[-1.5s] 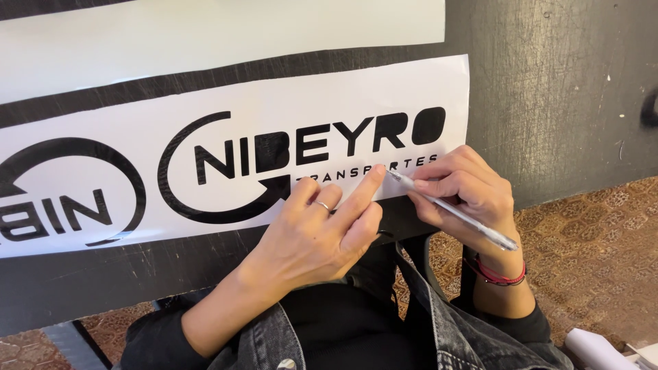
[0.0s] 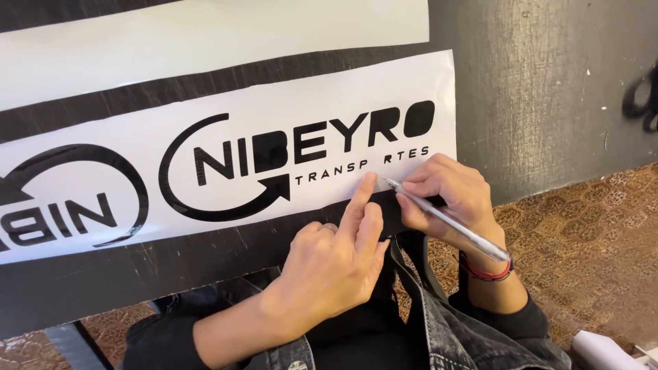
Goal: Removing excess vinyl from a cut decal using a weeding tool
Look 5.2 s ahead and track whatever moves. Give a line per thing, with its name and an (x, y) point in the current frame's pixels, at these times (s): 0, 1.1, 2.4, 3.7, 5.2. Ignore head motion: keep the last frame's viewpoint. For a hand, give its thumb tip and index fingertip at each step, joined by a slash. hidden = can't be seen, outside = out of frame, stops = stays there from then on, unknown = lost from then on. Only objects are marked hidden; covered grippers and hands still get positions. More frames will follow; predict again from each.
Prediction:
silver pen-style weeding tool: (448, 220) (445, 211) (384, 231) (445, 202) (522, 202)
left hand: (381, 239)/(365, 211) (346, 213)/(354, 206) (354, 210)/(359, 189) (342, 202)/(345, 194) (363, 220)/(359, 212)
right hand: (396, 195)/(412, 194) (400, 186)/(406, 185) (371, 193)/(374, 190) (403, 191)/(423, 190) (497, 171)/(503, 166)

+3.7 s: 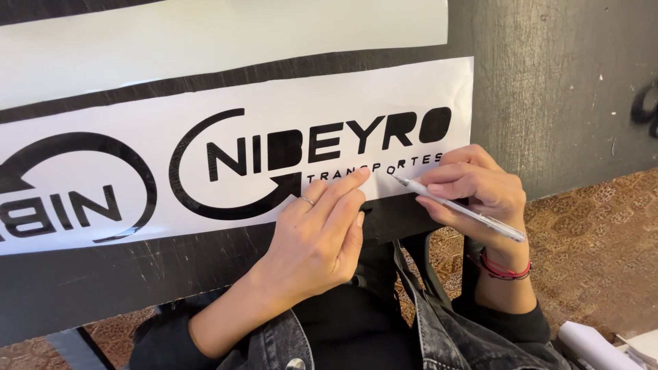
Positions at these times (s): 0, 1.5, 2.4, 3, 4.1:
silver pen-style weeding tool: (460, 208) (539, 210) (440, 229) (446, 219) (438, 227)
left hand: (357, 209)/(361, 200) (379, 226)/(373, 217) (388, 224)/(369, 215) (365, 230)/(368, 215) (362, 230)/(360, 211)
right hand: (416, 196)/(437, 196) (514, 179)/(520, 174) (399, 192)/(415, 198) (405, 183)/(421, 187) (395, 198)/(407, 199)

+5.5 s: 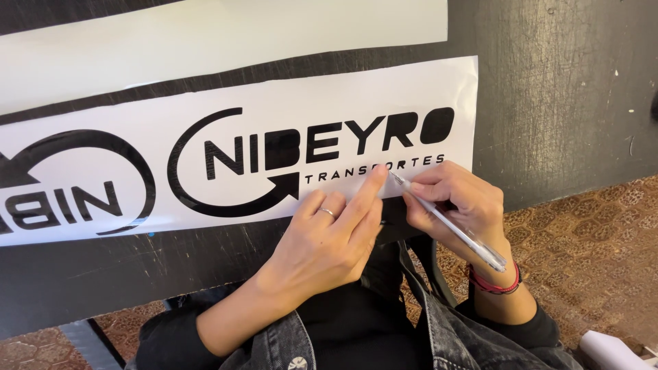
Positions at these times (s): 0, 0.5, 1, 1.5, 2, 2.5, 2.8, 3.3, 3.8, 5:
silver pen-style weeding tool: (448, 221) (465, 221) (459, 219) (460, 218) (459, 219) (459, 219) (458, 221) (455, 224) (456, 224) (482, 230)
left hand: (374, 219)/(370, 202) (405, 252)/(386, 199) (417, 234)/(399, 191) (409, 228)/(399, 191) (408, 226)/(399, 190) (405, 225)/(394, 196) (405, 224)/(394, 196) (404, 222)/(395, 195) (403, 224)/(395, 195) (395, 211)/(392, 192)
right hand: (403, 190)/(414, 198) (417, 187)/(435, 190) (414, 185)/(430, 192) (415, 187)/(432, 190) (414, 188)/(430, 192) (417, 183)/(432, 189) (420, 183)/(435, 193) (417, 185)/(436, 198) (417, 185)/(432, 196) (424, 207)/(448, 213)

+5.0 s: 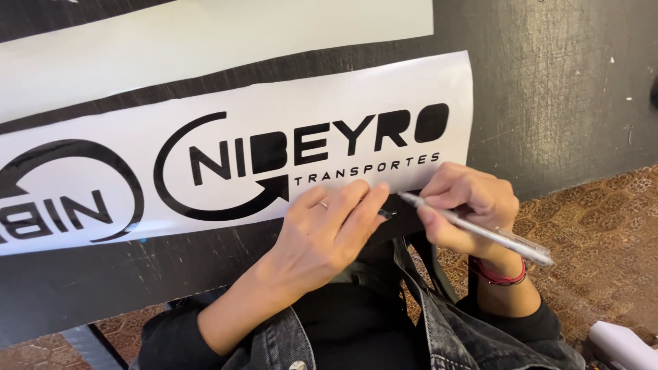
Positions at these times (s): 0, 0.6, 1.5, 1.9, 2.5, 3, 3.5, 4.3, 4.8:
silver pen-style weeding tool: (474, 227) (457, 219) (450, 215) (452, 216) (450, 216) (455, 217) (441, 217) stops
wad of black vinyl scraps: (386, 214) (384, 208) (381, 200) (382, 203) stops
left hand: (383, 210)/(381, 191) (363, 198)/(371, 198) (368, 197)/(366, 201) (370, 204)/(366, 203) stops
right hand: (415, 205)/(439, 210) (402, 184)/(421, 186) (406, 179)/(417, 182) (406, 180)/(420, 183) (403, 181)/(416, 186) (403, 181)/(418, 185) (396, 189)/(405, 191) stops

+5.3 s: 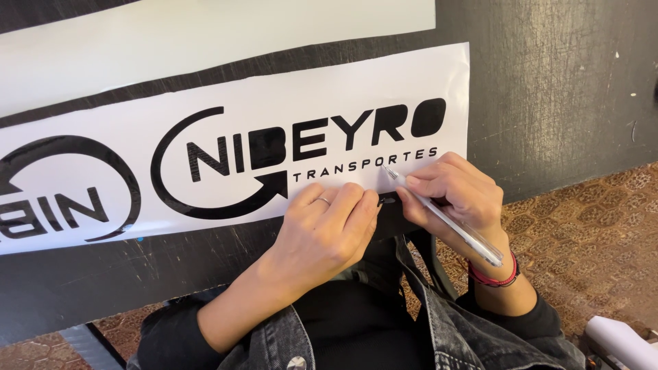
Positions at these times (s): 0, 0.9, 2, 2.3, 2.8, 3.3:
silver pen-style weeding tool: (444, 216) (442, 218) (443, 216) (443, 217) (509, 195) (549, 190)
white decal sheet with black logos: (145, 166) (145, 166) (145, 166) (145, 166) (137, 148) (198, 175)
small black vinyl letter O: (379, 161) (379, 161) (379, 161) (379, 161) (373, 186) hidden
wad of black vinyl scraps: (387, 201) hidden hidden (395, 266) (360, 281) (239, 262)
left hand: (371, 202)/(371, 200) (365, 207)/(370, 199) (379, 224)/(372, 168) (398, 265)/(381, 164) (352, 285)/(369, 193) (233, 268)/(207, 189)
right hand: (398, 184)/(408, 190) (400, 186)/(408, 192) (397, 186)/(405, 190) (396, 188)/(406, 187) (482, 149)/(485, 154) (530, 135)/(528, 148)

